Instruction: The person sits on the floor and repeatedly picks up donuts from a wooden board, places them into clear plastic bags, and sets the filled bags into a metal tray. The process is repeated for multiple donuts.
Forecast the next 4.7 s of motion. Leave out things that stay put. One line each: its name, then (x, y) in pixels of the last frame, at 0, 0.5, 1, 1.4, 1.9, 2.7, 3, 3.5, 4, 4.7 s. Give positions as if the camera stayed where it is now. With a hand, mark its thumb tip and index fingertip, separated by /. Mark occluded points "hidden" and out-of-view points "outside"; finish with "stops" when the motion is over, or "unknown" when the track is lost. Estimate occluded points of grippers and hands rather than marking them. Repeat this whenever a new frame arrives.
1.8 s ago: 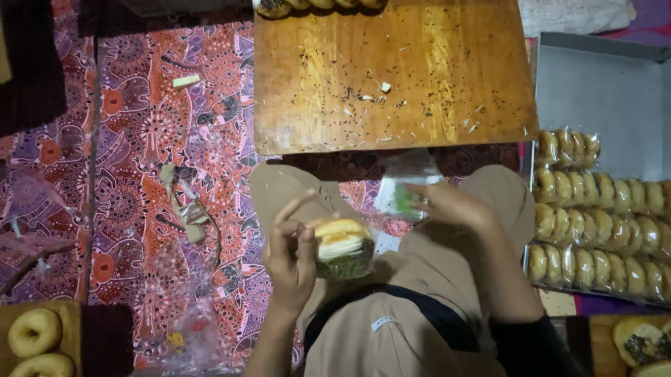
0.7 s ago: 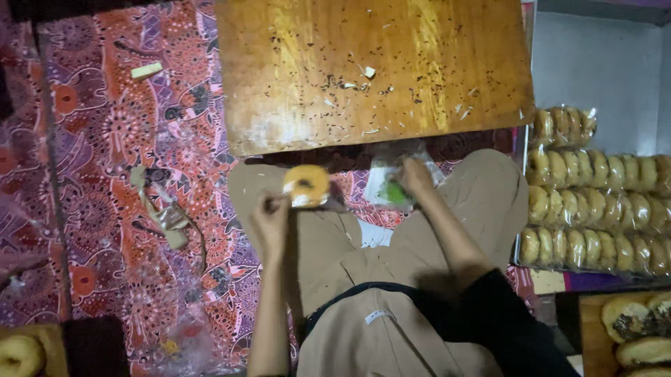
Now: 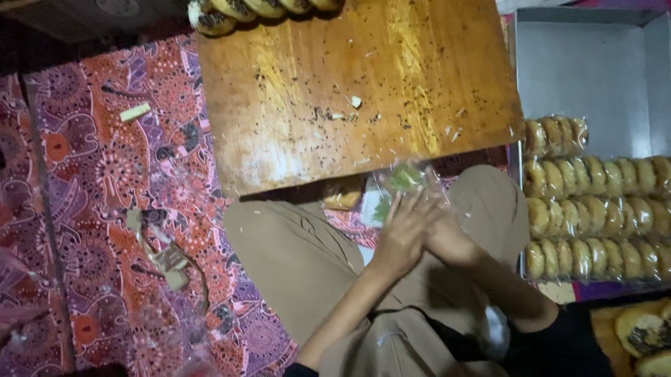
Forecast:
chocolate and cheese donut: (326, 3) outside (368, 51) (381, 60) (332, 208) (313, 234) (305, 224) (341, 245) (361, 282) (320, 301)
clear plastic bag with green logo: (409, 186) (237, 194) (224, 224) (239, 217) (265, 199) (301, 227) (302, 222) (342, 246) (359, 284) (321, 303)
left hand: (420, 222)/(428, 202) (202, 188)/(216, 181) (182, 223)/(195, 212) (199, 220)/(218, 199) (227, 215)/(249, 180) (278, 248)/(297, 183) (307, 254)/(322, 184) (329, 259)/(311, 226) (358, 324)/(349, 326) (271, 274)/(271, 278)
right hand: (408, 213)/(403, 179) (319, 6)/outside (377, 68)/outside (371, 90)/(409, 50) (354, 226)/(359, 171) (331, 256)/(339, 207) (344, 247)/(333, 203) (363, 272)/(355, 259) (375, 318)/(367, 311) (352, 278)/(338, 261)

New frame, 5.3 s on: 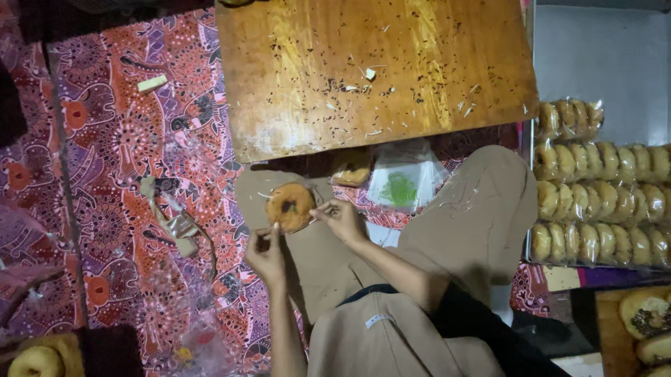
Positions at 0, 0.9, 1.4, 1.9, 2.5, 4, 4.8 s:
chocolate and cheese donut: (290, 207) (345, 170) stops
clear plastic bag with green logo: (292, 208) (345, 170) stops
chocolate and cheese donut: outside outside outside outside outside (314, 202) (342, 214)
clear plastic bag with green logo: (402, 185) (395, 184) (317, 157) (209, 188) (217, 184) (307, 185) (344, 210)
left hand: (274, 223)/(271, 228) (397, 179)/(387, 166) (283, 164)/(288, 139) (180, 193)/(188, 180) (181, 192)/(191, 173) (305, 217)/(318, 157) (318, 190)/(303, 172)
right hand: (312, 210)/(317, 212) (411, 195)/(409, 190) (328, 206)/(312, 176) outside (283, 22)/outside (319, 225)/(380, 150) (365, 230)/(351, 221)

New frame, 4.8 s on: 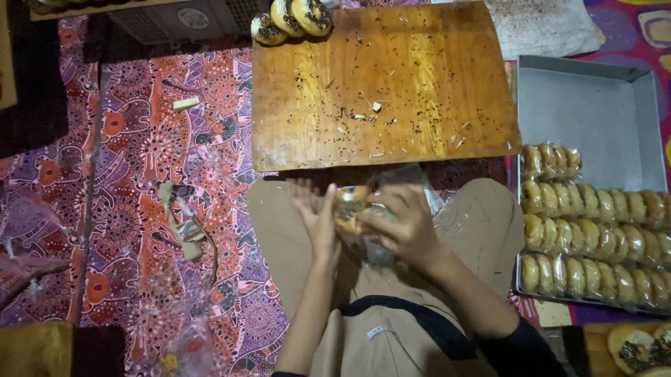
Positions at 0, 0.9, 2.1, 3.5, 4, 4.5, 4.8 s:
chocolate and cheese donut: (354, 208) (364, 253) (296, 203) (352, 189) stops
clear plastic bag with green logo: (354, 209) (365, 253) (298, 205) (352, 189) stops
chocolate and cheese donut: (311, 15) (311, 15) (311, 15) (311, 15) outside (332, 65) (336, 69)
clear plastic bag with green logo: (390, 206) (390, 206) (390, 206) (429, 170) (233, 182) (243, 178) (249, 163)
left hand: (331, 192)/(317, 177) (343, 234)/(350, 230) (262, 195)/(266, 198) (436, 216)/(443, 191) (205, 172)/(210, 165) (215, 172)/(218, 168) (220, 160)/(227, 154)
right hand: (371, 228)/(361, 217) (396, 203)/(397, 192) (324, 185)/(322, 185) (418, 194)/(415, 158) (299, 10)/outside (345, 84)/(349, 21) (323, 95)/(358, 63)

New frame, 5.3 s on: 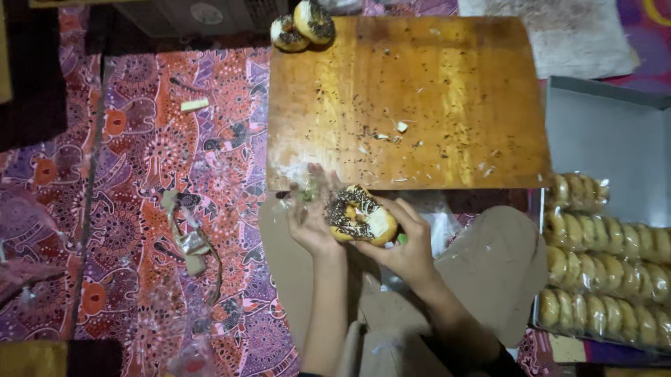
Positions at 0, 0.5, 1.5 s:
chocolate and cheese donut: (362, 217) (396, 256) (382, 270)
clear plastic bag with green logo: (308, 192) (339, 214) (352, 220)
left hand: (292, 199)/(296, 187) (316, 222)/(314, 200) (369, 244)/(386, 198)
right hand: (357, 242)/(377, 201) (377, 253)/(397, 211) (395, 280)/(415, 265)

